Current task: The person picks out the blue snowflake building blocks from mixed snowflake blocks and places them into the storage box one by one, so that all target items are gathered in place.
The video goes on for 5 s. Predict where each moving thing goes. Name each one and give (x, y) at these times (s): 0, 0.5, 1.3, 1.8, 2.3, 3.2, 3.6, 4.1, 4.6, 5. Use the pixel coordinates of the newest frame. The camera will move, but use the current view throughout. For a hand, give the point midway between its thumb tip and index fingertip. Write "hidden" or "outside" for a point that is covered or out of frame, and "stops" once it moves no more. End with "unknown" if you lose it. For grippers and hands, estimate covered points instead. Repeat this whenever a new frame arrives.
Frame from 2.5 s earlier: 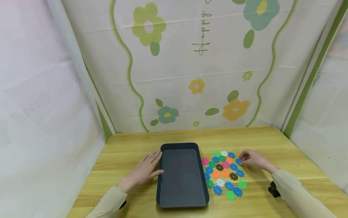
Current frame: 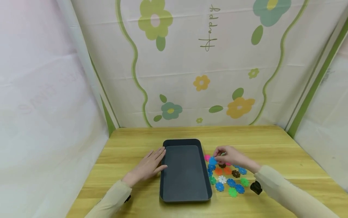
blue snowflake block: (213, 161) (194, 170) (176, 188) (175, 190) stops
right hand: (215, 160) (196, 169) (178, 185) (177, 187) (189, 172) (233, 151) (238, 153) stops

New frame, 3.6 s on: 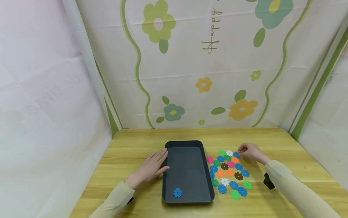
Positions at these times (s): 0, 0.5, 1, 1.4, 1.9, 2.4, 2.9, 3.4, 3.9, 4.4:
blue snowflake block: (237, 155) (236, 155) (237, 154) (238, 155) (238, 154) (225, 153) (208, 158) (189, 168) (179, 180) (178, 182)
right hand: (241, 155) (239, 156) (240, 156) (241, 156) (241, 153) (228, 153) (210, 157) (191, 167) (180, 177) (178, 180)

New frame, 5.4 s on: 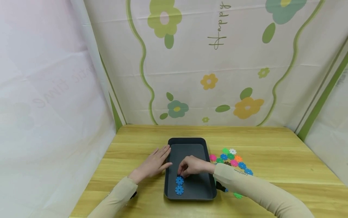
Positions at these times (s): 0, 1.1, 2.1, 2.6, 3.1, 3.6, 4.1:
blue snowflake block: (242, 165) (242, 165) (241, 165) (242, 164) (235, 158) (211, 155) (189, 164)
right hand: (180, 177) (231, 157) (245, 168) (246, 166) (238, 158) (214, 153) (191, 162)

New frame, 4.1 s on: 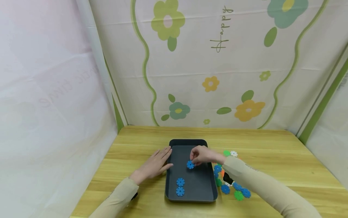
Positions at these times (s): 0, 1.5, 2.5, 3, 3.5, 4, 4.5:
blue snowflake block: (190, 165) (180, 174) stops
right hand: (193, 163) (182, 171) (197, 161) (224, 165) (245, 168) (254, 176) (253, 176)

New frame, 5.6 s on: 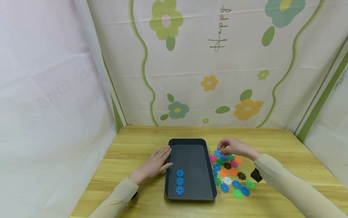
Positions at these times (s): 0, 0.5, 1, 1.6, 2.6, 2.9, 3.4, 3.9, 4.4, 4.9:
blue snowflake block: (218, 154) (197, 157) (183, 161) (180, 164) stops
right hand: (220, 153) (199, 155) (184, 159) (182, 163) (190, 157) (206, 156) (226, 164) (244, 180) (248, 193) (248, 194)

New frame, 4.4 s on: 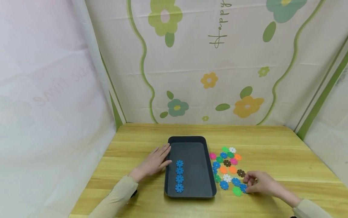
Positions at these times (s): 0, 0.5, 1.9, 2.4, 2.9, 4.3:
blue snowflake block: (244, 188) (245, 188) (213, 156) (191, 150) (182, 154) (180, 157)
right hand: (247, 190) (248, 191) (215, 155) (194, 149) (184, 153) (186, 151)

